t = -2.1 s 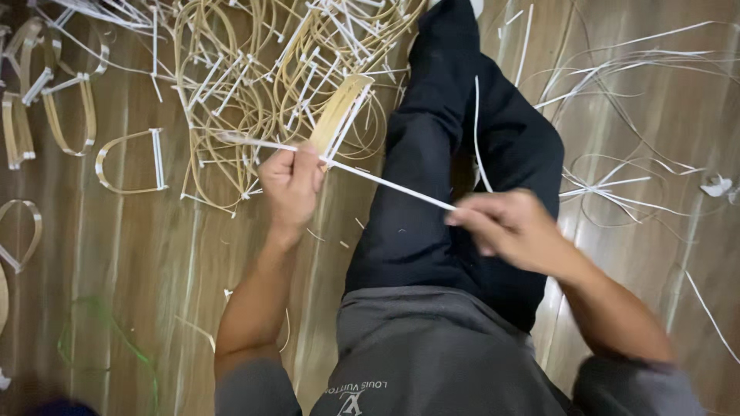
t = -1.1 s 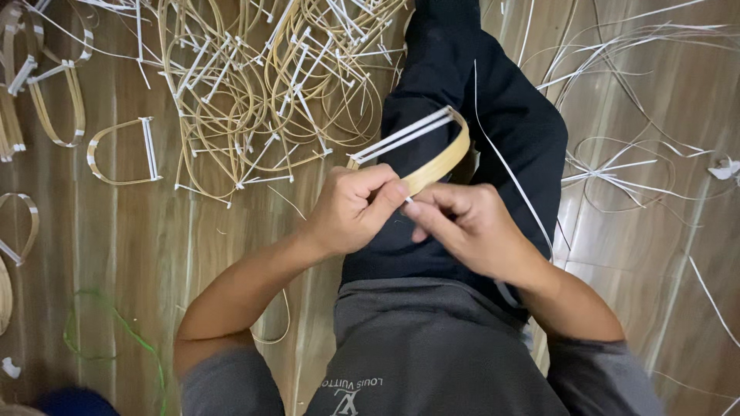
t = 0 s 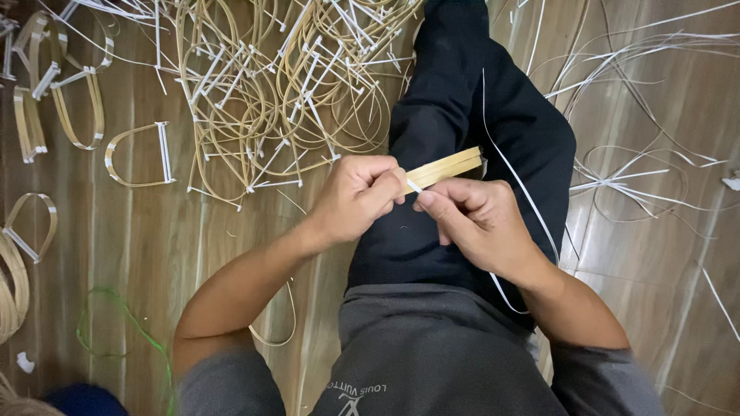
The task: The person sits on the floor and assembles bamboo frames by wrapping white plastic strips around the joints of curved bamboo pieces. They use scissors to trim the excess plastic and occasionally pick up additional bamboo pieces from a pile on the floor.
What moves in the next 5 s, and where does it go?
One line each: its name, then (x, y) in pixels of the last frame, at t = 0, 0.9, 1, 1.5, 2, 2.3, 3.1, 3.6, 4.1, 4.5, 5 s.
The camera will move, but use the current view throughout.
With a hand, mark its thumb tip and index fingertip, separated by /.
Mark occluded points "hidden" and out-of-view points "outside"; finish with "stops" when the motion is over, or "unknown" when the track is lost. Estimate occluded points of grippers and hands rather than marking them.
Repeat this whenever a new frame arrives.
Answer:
curved bamboo frame with white crossbars: (434, 172) (428, 161) (442, 164) (473, 190) (452, 194) (443, 203) (439, 153) (445, 148) (414, 110) (255, 21) (449, 138)
long white plastic strip: (523, 191) (525, 194) (531, 207) (443, 160) (418, 142) (428, 143) (437, 164) (431, 126) (407, 173) (427, 132) (519, 166)
left hand: (398, 176)/(397, 203) (388, 168)/(390, 190) (400, 174)/(402, 196) (439, 182)/(439, 202) (436, 197)/(437, 211) (441, 204)/(442, 213) (405, 154)/(409, 175) (407, 164)/(408, 184) (377, 117)/(382, 135) (221, 32)/(228, 55) (417, 160)/(415, 174)
right hand: (425, 200)/(420, 213) (434, 191)/(424, 199) (435, 180)/(425, 189) (437, 126)/(427, 121) (469, 204)/(470, 169) (441, 185)/(436, 175) (426, 201)/(422, 197) (420, 192)/(415, 190) (418, 208)/(410, 207) (629, 201)/(648, 187) (422, 192)/(418, 177)

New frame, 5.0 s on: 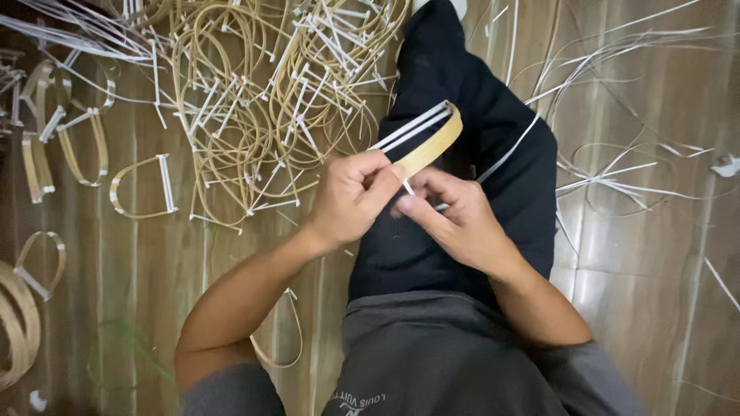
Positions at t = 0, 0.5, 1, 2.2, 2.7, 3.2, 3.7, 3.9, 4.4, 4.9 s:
curved bamboo frame with white crossbars: (423, 148) (455, 209) (391, 147) (378, 121) (305, 101) (421, 154) (443, 194) (405, 160) (350, 109) (377, 123)
long white plastic strip: (491, 169) (405, 176) (415, 139) (395, 143) (433, 130) (494, 180) (391, 164) (383, 176) (411, 181) (384, 156)
left hand: (396, 172)/(396, 184) (409, 220)/(412, 237) (380, 191)/(386, 194) (343, 148)/(343, 165) (278, 113)/(282, 119) (394, 183)/(390, 189) (401, 208)/(410, 220) (390, 192)/(394, 200) (379, 174)/(375, 171) (368, 183)/(363, 188)
right hand: (403, 201)/(399, 188) (389, 145)/(379, 156) (395, 211)/(398, 164) (396, 187)/(381, 193) (588, 212)/(598, 205) (420, 215)/(411, 222) (383, 144)/(379, 134) (407, 229)/(401, 192) (421, 205)/(411, 203) (411, 189)/(400, 192)

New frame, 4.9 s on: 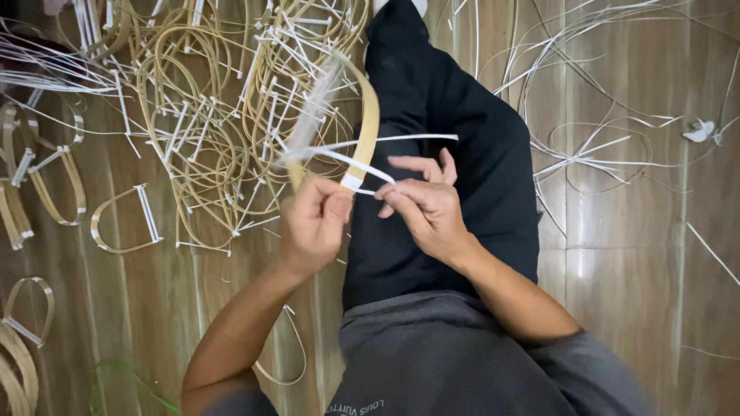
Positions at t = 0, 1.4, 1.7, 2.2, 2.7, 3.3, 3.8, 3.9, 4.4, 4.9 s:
curved bamboo frame with white crossbars: (347, 133) (391, 152) (396, 159) (406, 167) (433, 198) (343, 120) (320, 116) (344, 128) (236, 97) (403, 149)
long white plastic strip: (358, 164) (398, 159) (389, 188) (461, 294) (385, 173) (415, 232) (375, 159) (365, 136) (385, 165) (478, 276)
left hand: (345, 194)/(341, 198) (383, 179)/(360, 196) (392, 185)/(364, 201) (373, 203)/(374, 209) (402, 218)/(409, 229) (388, 200)/(385, 199) (357, 177)/(347, 186) (358, 185)/(353, 191) (212, 96)/(213, 116) (381, 185)/(368, 195)
right hand: (390, 194)/(380, 198) (398, 235)/(402, 184) (390, 219)/(391, 193) (394, 179)/(393, 189) (357, 119)/(343, 105) (375, 193)/(371, 176) (401, 194)/(397, 197) (398, 186)/(391, 191) (476, 178)/(479, 157) (400, 209)/(393, 188)

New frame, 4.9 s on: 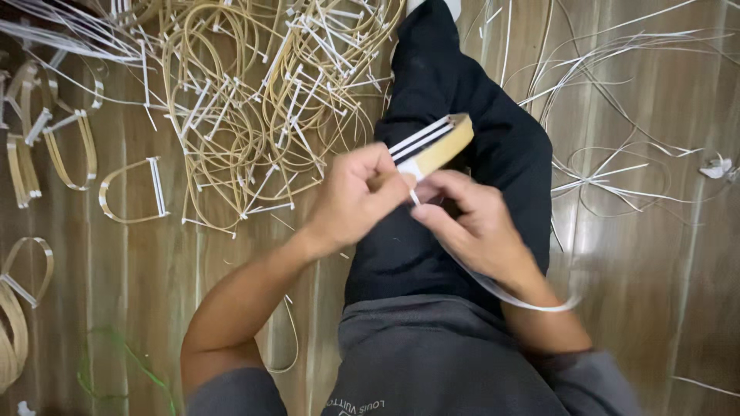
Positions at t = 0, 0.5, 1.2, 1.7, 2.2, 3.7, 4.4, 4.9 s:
curved bamboo frame with white crossbars: (430, 150) (457, 193) (375, 118) (340, 110) (330, 114) (414, 155) (405, 154) (451, 204)
long white plastic strip: (491, 287) (468, 309) (461, 299) (464, 308) (475, 318) (477, 300) (478, 282) (396, 172)
left hand: (403, 184)/(389, 192) (401, 231)/(389, 243) (398, 182)/(391, 181) (391, 184)/(393, 166) (384, 185)/(379, 181) (379, 196)/(370, 204) (358, 154)/(357, 171) (398, 206)/(408, 222)
right hand: (421, 210)/(415, 189) (425, 190)/(423, 193) (422, 216)/(408, 231) (420, 228)/(409, 245) (419, 233)/(409, 249) (415, 215)/(408, 230) (400, 199)/(392, 213) (391, 125)/(382, 124)

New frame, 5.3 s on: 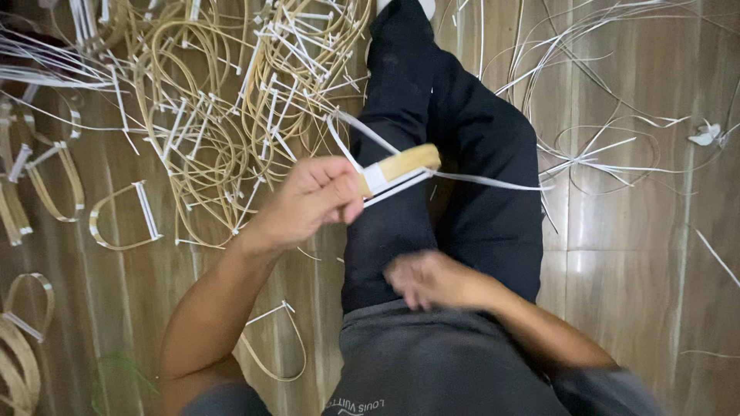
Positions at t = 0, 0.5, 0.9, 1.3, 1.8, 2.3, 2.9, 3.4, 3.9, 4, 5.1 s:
curved bamboo frame with white crossbars: (393, 171) (388, 213) (396, 180) (393, 175) (390, 177) (395, 178) (399, 164) (388, 168) (390, 171) (387, 168) (408, 187)
long white plastic strip: (387, 144) (360, 162) (380, 160) (340, 131) (329, 132) (456, 229) (405, 140) (397, 196) (397, 204) (395, 210) (369, 312)
left hand: (356, 182)/(365, 200) (383, 208)/(388, 222) (361, 183)/(370, 196) (358, 175)/(371, 181) (364, 179)/(380, 165) (375, 187)/(379, 169) (379, 161)/(383, 154) (382, 174)/(378, 150) (379, 174)/(375, 156) (378, 170)/(372, 154) (400, 191)/(392, 165)
right hand: (391, 280)/(382, 283) (362, 188)/(359, 180) (436, 207)/(425, 216) (397, 202)/(394, 198) (426, 210)/(424, 201) (384, 203)/(376, 196) (384, 206)/(371, 194) (390, 236)/(378, 225) (398, 237)/(391, 231) (401, 258)/(391, 251) (433, 144)/(430, 127)

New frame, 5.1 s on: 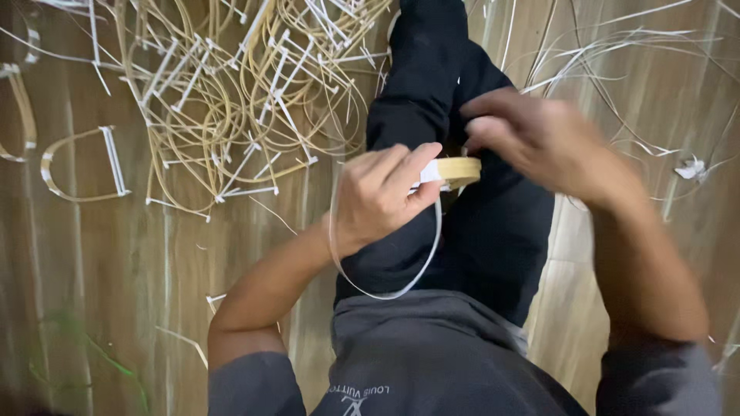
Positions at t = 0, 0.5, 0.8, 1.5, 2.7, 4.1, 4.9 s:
curved bamboo frame with white crossbars: (445, 171) (423, 181) (440, 176) (438, 170) (443, 177) (463, 213) (435, 186)
long white plastic strip: (387, 296) (407, 67) (461, 25) (495, 84) (486, 147) (356, 336) (477, 116)
left hand: (433, 175)/(435, 145) (440, 186)/(430, 148) (445, 185)/(440, 165) (437, 185)/(426, 164) (415, 175)/(420, 173) (447, 219)/(450, 202) (429, 197)/(417, 167)
right hand: (476, 130)/(471, 112) (451, 171)/(463, 124) (463, 174)/(508, 97) (446, 196)/(442, 192) (403, 207)/(399, 208) (424, 205)/(395, 185) (448, 227)/(460, 199)

